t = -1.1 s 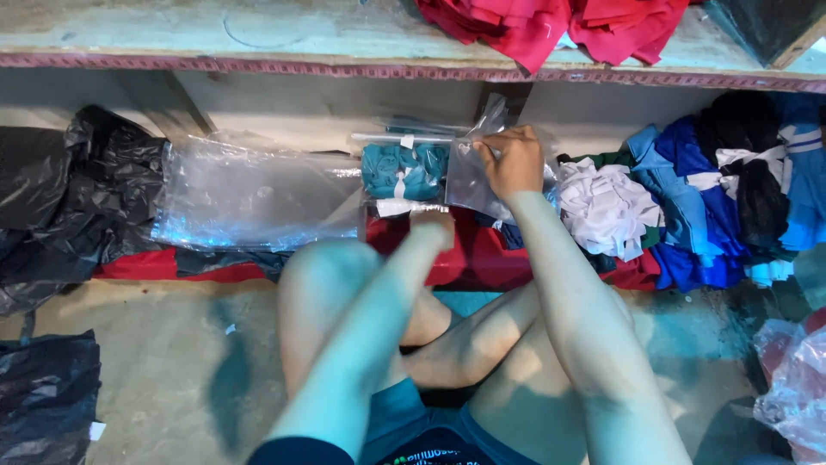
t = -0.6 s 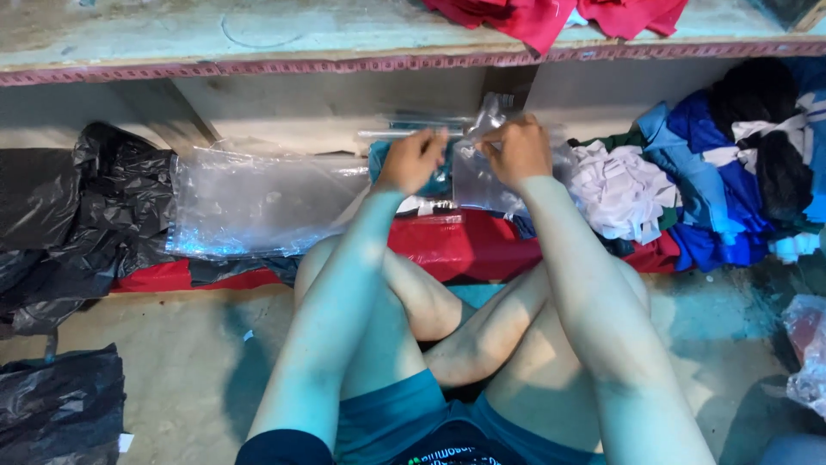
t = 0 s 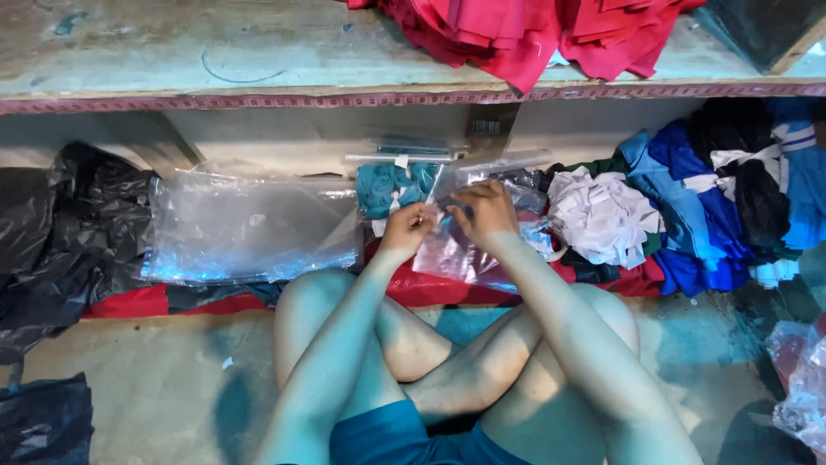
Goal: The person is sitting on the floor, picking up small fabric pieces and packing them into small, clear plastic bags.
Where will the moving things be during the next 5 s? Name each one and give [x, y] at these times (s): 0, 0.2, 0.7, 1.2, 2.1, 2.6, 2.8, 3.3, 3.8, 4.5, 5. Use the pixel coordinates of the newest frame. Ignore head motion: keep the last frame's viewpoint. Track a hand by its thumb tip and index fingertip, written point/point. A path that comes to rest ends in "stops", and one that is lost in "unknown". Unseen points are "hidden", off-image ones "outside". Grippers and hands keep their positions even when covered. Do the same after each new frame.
small clear plastic bag: [462, 230] [461, 242] [461, 239] [470, 239] [469, 245] [463, 251] [464, 258] [464, 269] stops
left hand: [434, 225]/[436, 215] [436, 227]/[444, 215] [438, 230]/[440, 220] [446, 229]/[448, 220] [450, 234]/[452, 225] [458, 237]/[457, 224] [458, 239]/[458, 225] [453, 241]/[458, 233] [453, 243]/[459, 236] [462, 244]/[471, 238] [459, 232]/[463, 230]
right hand: [452, 209]/[453, 199] [459, 221]/[480, 188] [443, 244]/[453, 220] [451, 245]/[464, 221] [461, 241]/[462, 229] [459, 239]/[462, 227] [461, 240]/[462, 230] [462, 240]/[462, 235] [459, 243]/[460, 237] [470, 246]/[469, 238] [468, 236]/[466, 227]

